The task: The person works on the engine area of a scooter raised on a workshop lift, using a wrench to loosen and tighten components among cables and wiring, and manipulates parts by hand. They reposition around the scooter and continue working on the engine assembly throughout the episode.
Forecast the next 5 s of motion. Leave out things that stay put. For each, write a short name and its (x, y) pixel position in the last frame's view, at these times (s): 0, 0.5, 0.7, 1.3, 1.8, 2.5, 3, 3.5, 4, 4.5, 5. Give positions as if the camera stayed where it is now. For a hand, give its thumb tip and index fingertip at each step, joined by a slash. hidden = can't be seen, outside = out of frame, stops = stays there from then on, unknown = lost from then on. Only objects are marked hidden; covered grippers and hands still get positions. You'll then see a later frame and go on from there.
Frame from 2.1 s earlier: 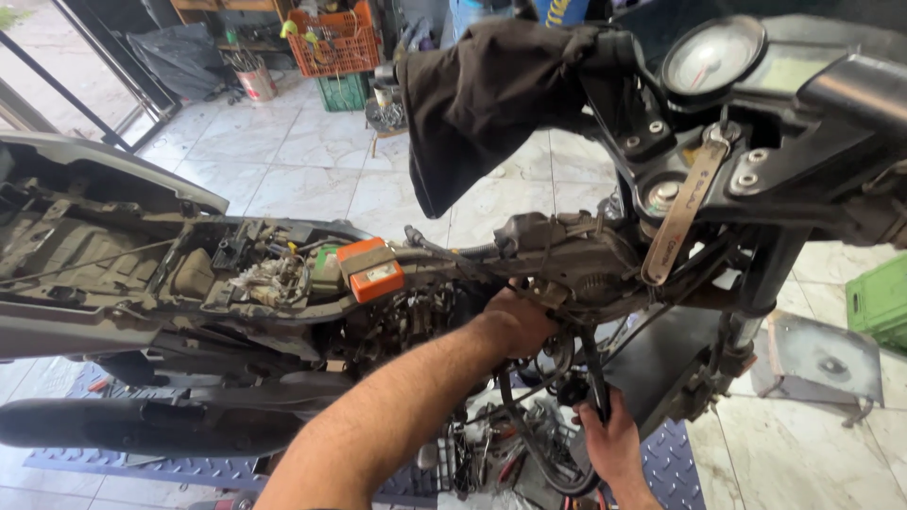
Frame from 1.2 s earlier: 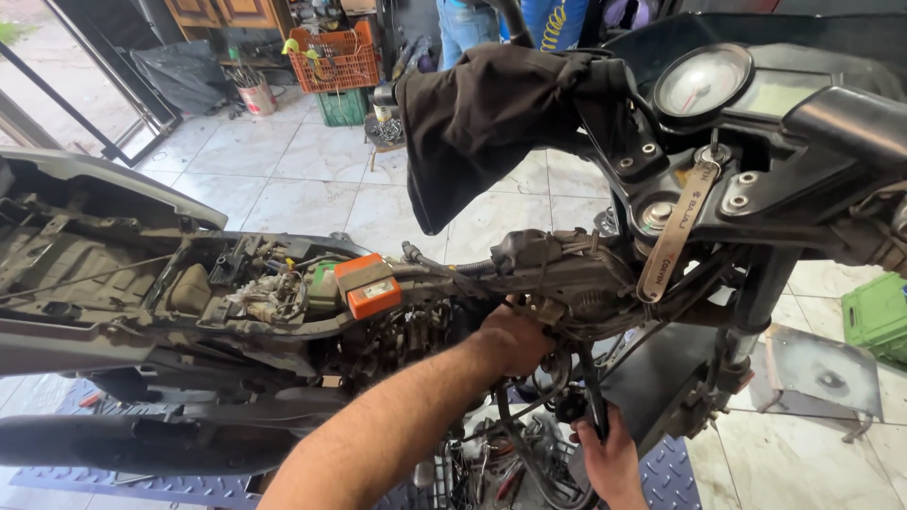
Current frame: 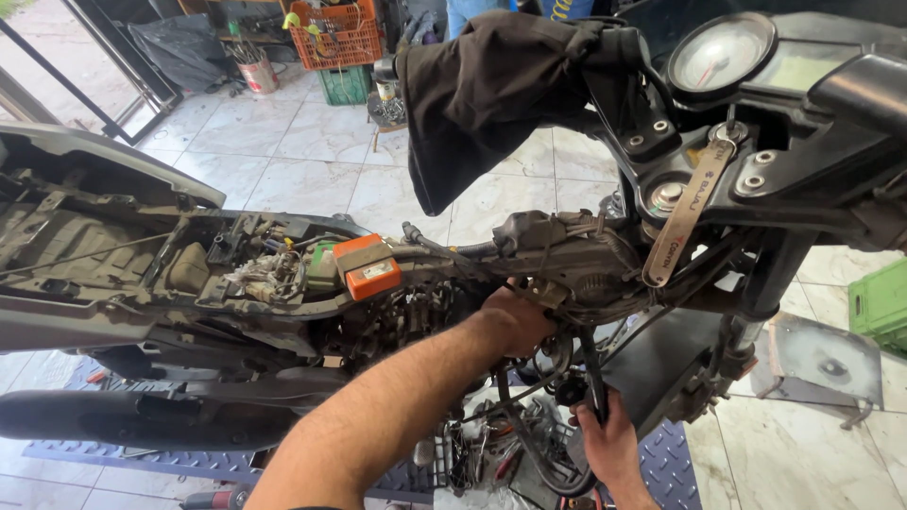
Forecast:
left hand: (528, 341)/(546, 330) (552, 332)/(560, 297) (550, 336)/(556, 307) (545, 339)/(554, 316) (544, 335)/(557, 317) (551, 327)/(563, 297) (532, 337)/(546, 331) (532, 342)/(554, 328) (528, 340)/(543, 332) (544, 336)/(550, 320) (536, 349)/(543, 329)

